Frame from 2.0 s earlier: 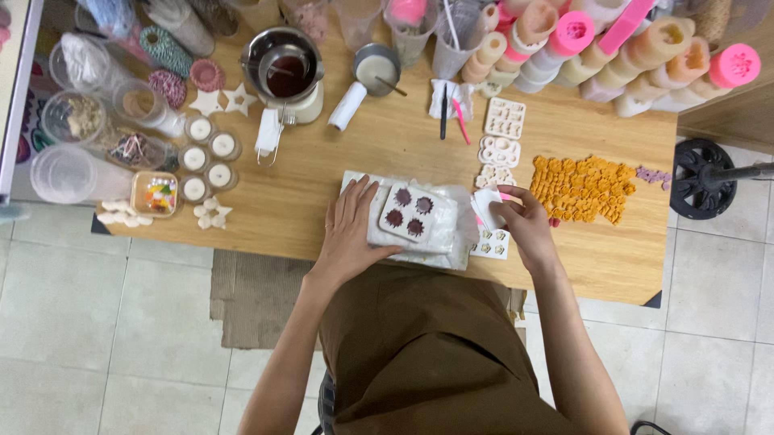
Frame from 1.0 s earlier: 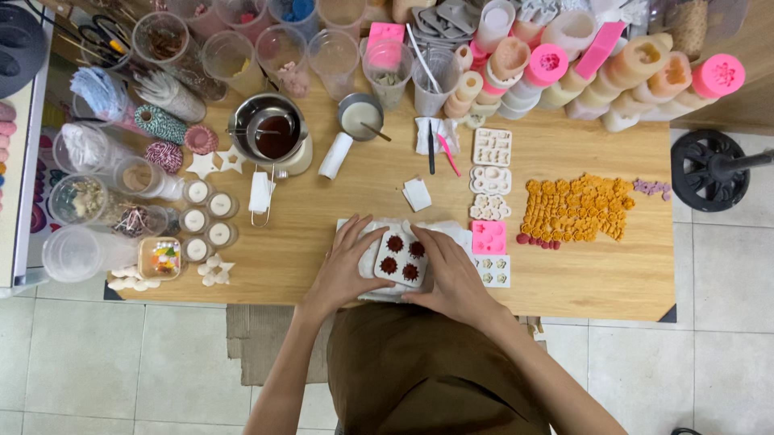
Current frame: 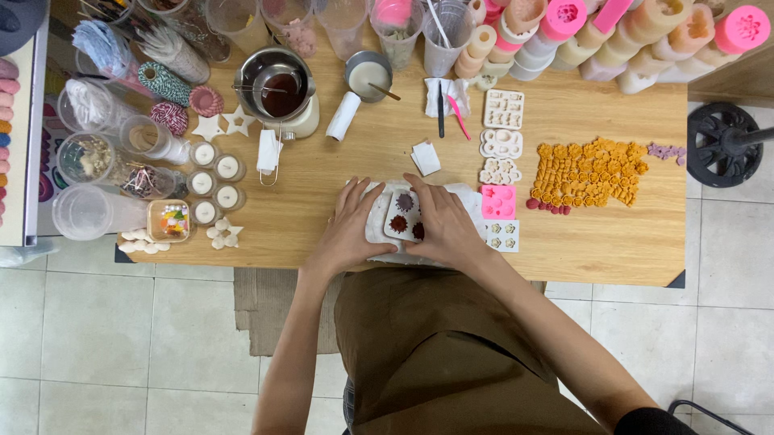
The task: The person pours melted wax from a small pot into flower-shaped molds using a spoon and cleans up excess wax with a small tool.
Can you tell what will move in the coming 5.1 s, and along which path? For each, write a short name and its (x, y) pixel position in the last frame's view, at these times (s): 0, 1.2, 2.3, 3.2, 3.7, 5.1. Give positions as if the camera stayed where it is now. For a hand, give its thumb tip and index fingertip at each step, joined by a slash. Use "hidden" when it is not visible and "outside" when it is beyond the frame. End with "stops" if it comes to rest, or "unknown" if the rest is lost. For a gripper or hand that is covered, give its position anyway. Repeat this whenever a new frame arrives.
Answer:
white four-cavity mold with dark red wax: (408, 216) (426, 209) (539, 222) (558, 247) (556, 243) (568, 258)
left hand: (393, 258)/(379, 188) (390, 263)/(375, 199) (410, 257)/(405, 188) (424, 256)/(419, 187) (424, 255)/(420, 189) (386, 225)/(375, 195)
right hand: (406, 245)/(410, 174) (425, 236)/(436, 169) (524, 244)/(583, 193) (543, 259)/(598, 233) (543, 249)/(596, 234) (512, 242)/(520, 239)

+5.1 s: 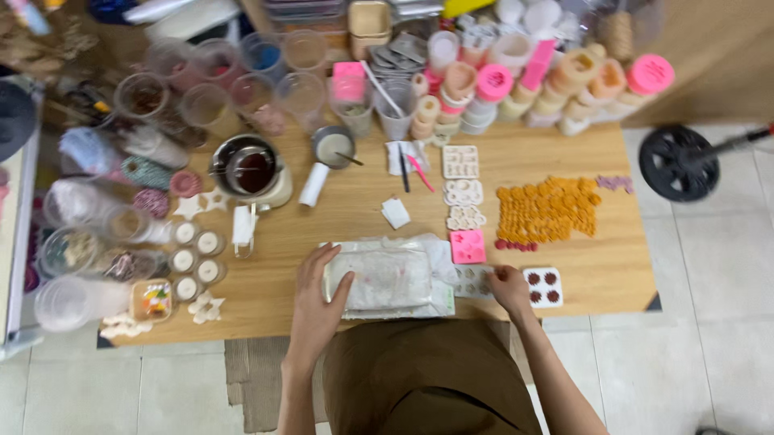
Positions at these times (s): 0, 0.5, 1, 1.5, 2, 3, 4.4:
white six-cavity flower mold: (474, 282) (465, 266) (367, 272) (361, 264) stops
small folded white tissue: (395, 213) (395, 213) (395, 213) (395, 213) (391, 204) (390, 195) (394, 163)
steel melting pot with paper-wrapped handle: (247, 168) (247, 168) (247, 168) (237, 157) (238, 149) (233, 153) (323, 212)
small metal spoon: (232, 162) (232, 162) (232, 162) (232, 162) (232, 162) (233, 160) (318, 201)
left hand: (351, 275)/(338, 248) (316, 273)/(303, 250) (222, 229)/(199, 226) (248, 218)/(245, 211) (251, 219)/(246, 207) (263, 200)/(267, 208) (334, 248)/(343, 273)
right hand: (487, 273)/(496, 268) (501, 264)/(498, 257) (397, 261)/(399, 252) (412, 207)/(418, 198) (396, 211)/(413, 190) (401, 199)/(400, 198) (410, 169)/(402, 139)

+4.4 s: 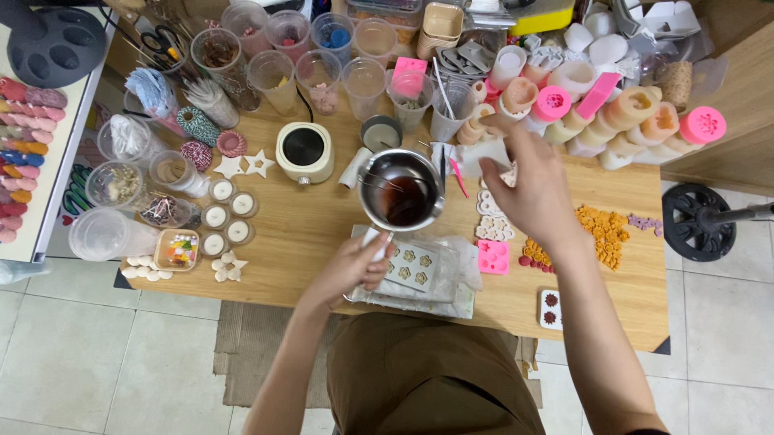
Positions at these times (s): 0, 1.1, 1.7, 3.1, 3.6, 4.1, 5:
small folded white tissue: (484, 156) (508, 189) (500, 207) (495, 229) (482, 241) (492, 246) (508, 228)
steel melting pot with paper-wrapped handle: (399, 191) (441, 213) (447, 211) (453, 210) (454, 212) (462, 215) (455, 218)
small metal spoon: (387, 182) (456, 216) (465, 219) (461, 225) (457, 221) (466, 222) (465, 219)
left hand: (386, 231)/(389, 258) (428, 262)/(429, 284) (433, 255)/(433, 276) (440, 255)/(438, 277) (441, 255)/(439, 280) (452, 259)/(450, 281) (447, 260)/(445, 282)
right hand: (483, 168)/(483, 139) (495, 208)/(503, 203) (514, 221)/(500, 205) (518, 242)/(502, 219) (503, 257)/(485, 237) (489, 250)/(496, 239) (502, 230)/(508, 221)

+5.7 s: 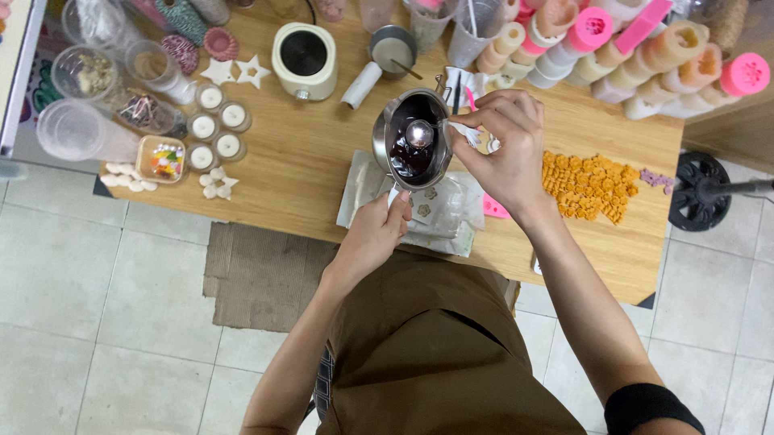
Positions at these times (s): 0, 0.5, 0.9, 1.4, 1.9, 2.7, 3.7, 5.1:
small folded white tissue: (466, 134) (439, 142) (437, 137) (442, 138) (451, 174) (422, 208) (395, 182) (432, 204)
steel melting pot with paper-wrapped handle: (412, 140) (392, 148) (381, 152) (361, 154) (339, 164) (332, 169) (339, 173) (326, 170)
small metal spoon: (426, 132) (404, 137) (395, 146) (393, 148) (402, 160) (391, 173) (346, 163) (383, 174)
left hand: (404, 192)/(405, 221) (390, 203)/(391, 230) (380, 206)/(382, 235) (361, 206)/(368, 228) (342, 211)/(350, 238) (336, 216)/(346, 241) (342, 222)/(347, 247) (332, 217)/(339, 244)
right hand: (453, 132)/(457, 121) (428, 142)/(431, 131) (427, 136)/(435, 127) (434, 138)/(444, 135) (436, 168)/(447, 163) (411, 198)/(418, 199) (372, 178)/(383, 172) (414, 192)/(424, 193)

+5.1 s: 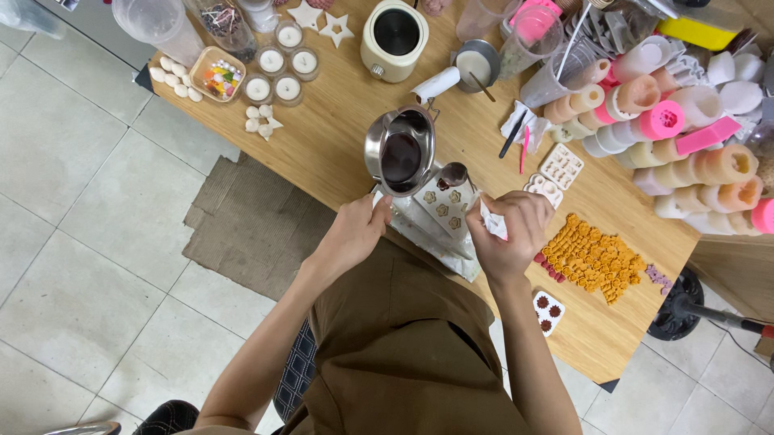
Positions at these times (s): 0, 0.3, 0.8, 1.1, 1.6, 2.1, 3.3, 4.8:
small folded white tissue: (492, 221) (476, 227) (502, 210) (476, 197) (472, 198) (487, 185) (470, 228) (511, 208)
steel melting pot with paper-wrapped handle: (400, 151) (399, 153) (400, 152) (414, 160) (420, 165) (415, 166) (398, 155) (454, 170)
small metal spoon: (457, 175) (455, 177) (455, 165) (433, 152) (434, 159) (441, 163) (457, 177) (471, 165)
left hand: (389, 197)/(380, 224) (387, 197)/(381, 223) (388, 199)/(384, 228) (398, 207)/(391, 233) (405, 211)/(397, 237) (400, 213)/(394, 238) (386, 202)/(381, 232) (434, 219)/(421, 240)
right hand: (479, 203)/(491, 208) (467, 209)/(473, 214) (487, 194)/(501, 201) (458, 181)/(470, 181) (454, 187)/(465, 182) (481, 179)/(494, 185) (462, 213)/(469, 220) (493, 189)/(507, 195)

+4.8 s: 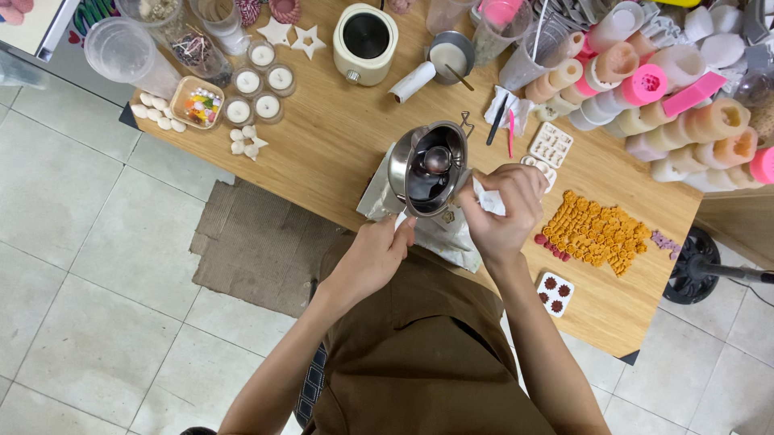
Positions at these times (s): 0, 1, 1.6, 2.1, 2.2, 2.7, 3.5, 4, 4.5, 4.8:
small folded white tissue: (487, 198) (508, 193) (494, 227) (476, 236) (474, 236) (500, 200) (484, 205) (494, 198) (496, 197) (500, 193)
steel melting pot with paper-wrapped handle: (427, 168) (409, 167) (388, 157) (391, 158) (391, 158) (403, 162) (432, 173) (434, 172) (434, 173) (426, 170)
small metal spoon: (441, 161) (447, 173) (457, 183) (459, 183) (458, 183) (455, 164) (443, 169) (447, 169) stops
left hand: (413, 219)/(405, 241) (397, 217)/(391, 240) (378, 206)/(375, 237) (382, 207)/(378, 236) (382, 205)/(378, 235) (392, 211)/(386, 237) (416, 222)/(410, 240) (417, 220)/(411, 239) (419, 219)/(411, 238) (412, 216)/(404, 239)
right hand: (467, 182)/(481, 185) (494, 186)/(504, 190) (480, 208)/(492, 213) (464, 220)/(472, 221) (462, 222)/(471, 221) (491, 193)/(504, 197) (466, 190)/(479, 190) (480, 186)/(492, 190) (482, 185)/(494, 189) (491, 184)/(503, 190)

